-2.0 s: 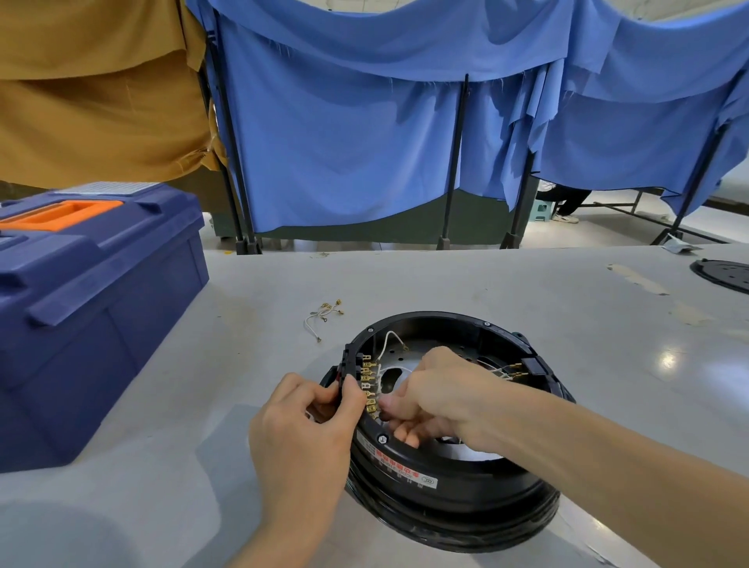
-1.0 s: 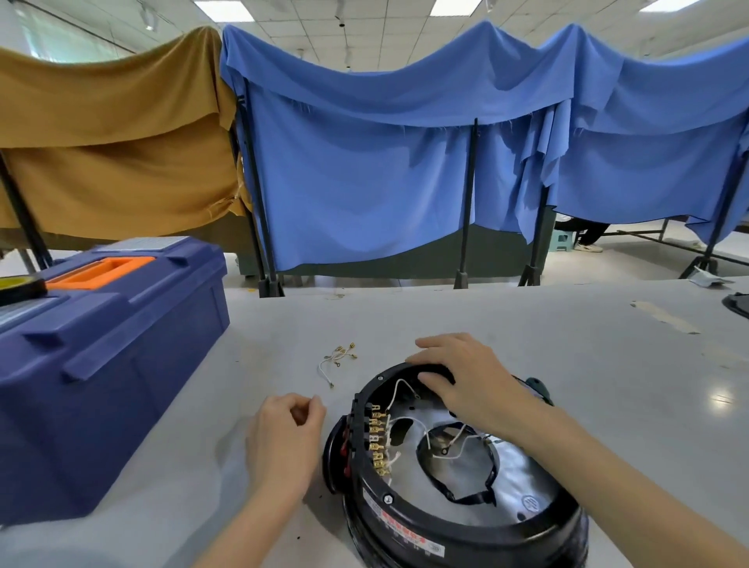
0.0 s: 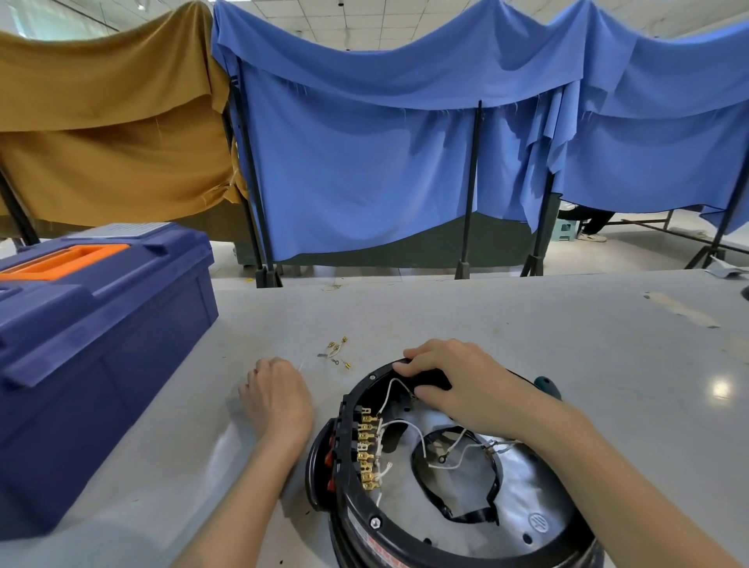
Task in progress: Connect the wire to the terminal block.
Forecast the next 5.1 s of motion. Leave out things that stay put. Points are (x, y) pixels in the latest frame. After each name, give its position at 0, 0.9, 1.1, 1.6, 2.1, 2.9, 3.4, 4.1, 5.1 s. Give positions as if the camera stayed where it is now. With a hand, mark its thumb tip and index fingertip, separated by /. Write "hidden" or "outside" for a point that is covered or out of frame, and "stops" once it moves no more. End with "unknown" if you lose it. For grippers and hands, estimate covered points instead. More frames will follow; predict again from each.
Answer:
white wire with brass terminals: (353, 372) (446, 375) (445, 386) (452, 416) (426, 427) (420, 441) (380, 414) (423, 398) (423, 398)
forked white wire with brass terminals: (335, 349) (335, 349) (335, 349) (335, 349) (335, 349) (335, 349) (335, 349) (335, 349) (341, 379)
left hand: (283, 367)/(286, 371) (412, 336)/(402, 331) (402, 323)/(397, 340) (393, 347)/(390, 372) (353, 394)/(327, 419) (357, 399)/(330, 403) (355, 397)/(329, 422) (333, 384)/(321, 407) (317, 379)/(328, 371)
right hand: (417, 379)/(387, 357) (413, 337)/(413, 340) (407, 352)/(407, 354) (401, 366)/(407, 371) (392, 410)/(397, 412) (391, 408)/(383, 414) (383, 404)/(378, 412) (377, 344)/(397, 367) (407, 369)/(392, 376)

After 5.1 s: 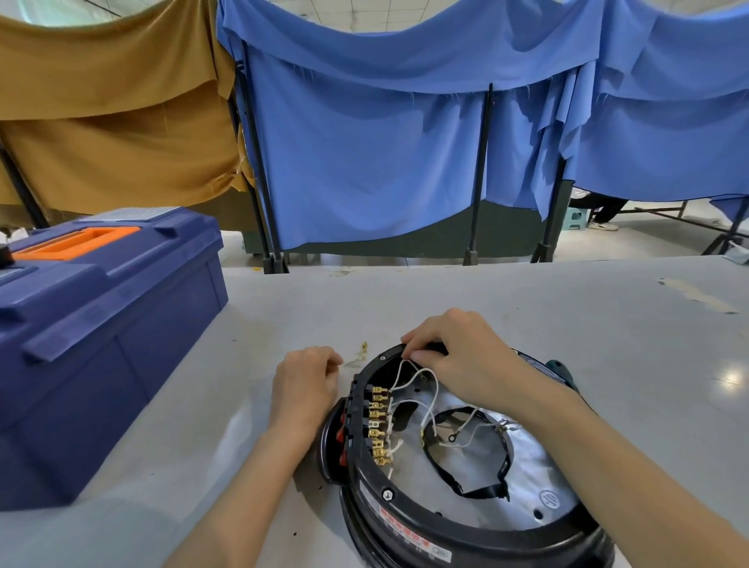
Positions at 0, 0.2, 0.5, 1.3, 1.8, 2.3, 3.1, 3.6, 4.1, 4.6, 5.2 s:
forked white wire with brass terminals: (351, 361) (351, 345) (383, 304) (403, 317) (403, 319) (395, 337) (391, 389) (390, 406) stops
left hand: (327, 361)/(338, 353) (330, 359)/(332, 346) (378, 331)/(363, 307) (393, 306)/(393, 281) (384, 304)/(385, 290) (382, 335)/(386, 318) (345, 384)/(337, 381) (355, 398)/(334, 416) stops
right hand: (418, 349)/(403, 356) (417, 348)/(402, 355) (407, 312)/(398, 303) (397, 324)/(401, 334) (398, 327)/(398, 335) (392, 340)/(395, 342) (387, 384)/(388, 386) (393, 401)/(388, 404) (394, 401)/(388, 406) (392, 403)/(380, 398) (387, 407)/(391, 409)

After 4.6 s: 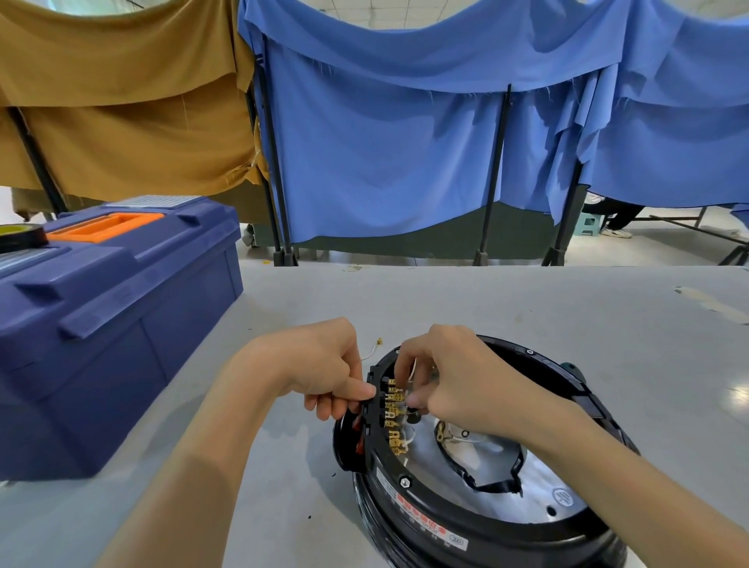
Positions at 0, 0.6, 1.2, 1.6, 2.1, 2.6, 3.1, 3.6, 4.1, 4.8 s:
forked white wire with brass terminals: (407, 398) (404, 398) (403, 402) (402, 402) (401, 404) (404, 405) (404, 407) (404, 413) stops
left hand: (372, 387)/(349, 407) (371, 387)/(350, 407) (368, 389)/(348, 407) (365, 388)/(349, 406) (367, 388)/(349, 409) (366, 386)/(347, 408) (366, 388)/(350, 409) (382, 401)/(350, 416) stops
right hand: (407, 396)/(396, 391) (403, 399)/(408, 401) (408, 394)/(404, 399) (409, 393)/(400, 400) (396, 399)/(397, 398) (408, 380)/(404, 391) (411, 388)/(408, 400) (391, 432)/(402, 421) (402, 415)/(407, 418) (396, 419)/(409, 417)

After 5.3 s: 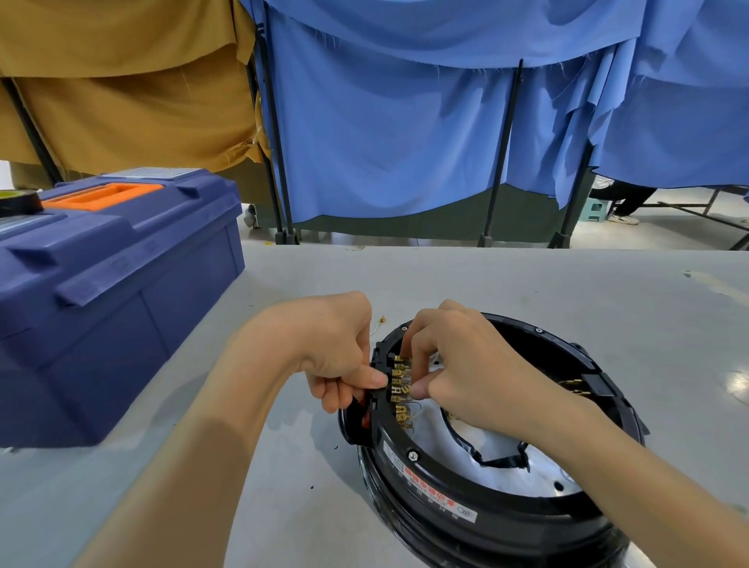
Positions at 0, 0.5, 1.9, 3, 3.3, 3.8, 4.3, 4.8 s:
forked white wire with brass terminals: (410, 390) (410, 390) (428, 371) stops
short white wire with brass terminals: (379, 326) (379, 326) (379, 326) (379, 326) (376, 326) (358, 327) (447, 263) (443, 310)
left hand: (382, 379)/(354, 393) (378, 376)/(354, 396) (375, 371)/(353, 394) (363, 340)/(383, 331) (367, 343)/(378, 332) (351, 328)/(361, 318) (424, 282)/(421, 269) (439, 260)/(429, 259)
right hand: (417, 381)/(423, 390) (414, 382)/(418, 382) (398, 352)/(407, 363) (452, 325)/(412, 322) (451, 325)/(413, 323) (444, 316)/(412, 315) (437, 266)/(427, 270) (425, 303)/(424, 328)

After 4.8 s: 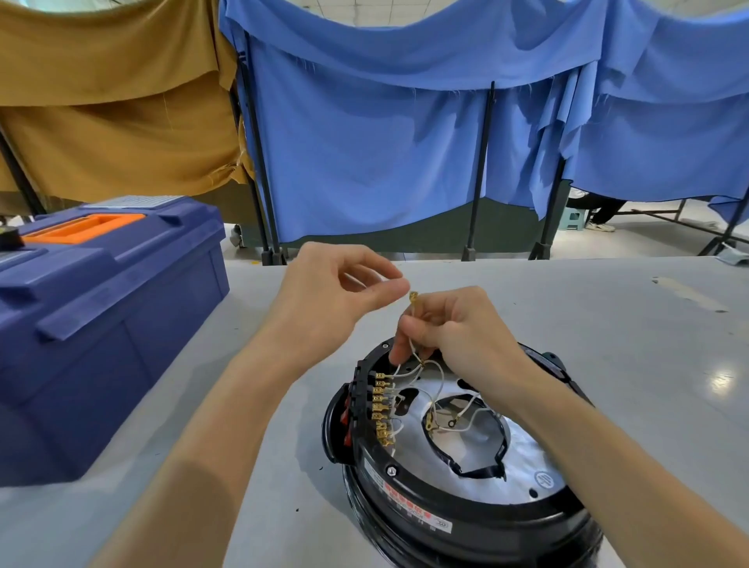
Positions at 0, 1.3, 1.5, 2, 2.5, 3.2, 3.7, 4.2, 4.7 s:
round black cooker base: (467, 442) (469, 444) (471, 444) (470, 444) (469, 444) (469, 444) (471, 445) (472, 441) (424, 421)
short white wire with brass terminals: (412, 331) (408, 421) (403, 428) (399, 425) (397, 428) (396, 429) (390, 431) (414, 427) (414, 427)
left hand: (411, 282)/(402, 281) (358, 421)/(338, 441) (358, 419)/(340, 445) (363, 420)/(338, 446) (362, 420)/(338, 447) (362, 420)/(338, 447) (354, 419)/(337, 444) (378, 401)/(334, 434) (351, 353)/(299, 401)
right hand: (401, 322)/(401, 346) (399, 425)/(405, 426) (394, 431)/(400, 429) (397, 428)/(401, 425) (398, 427)/(399, 427) (397, 426)/(398, 428) (393, 414)/(393, 414) (472, 330)/(476, 316) (480, 342)/(477, 335)

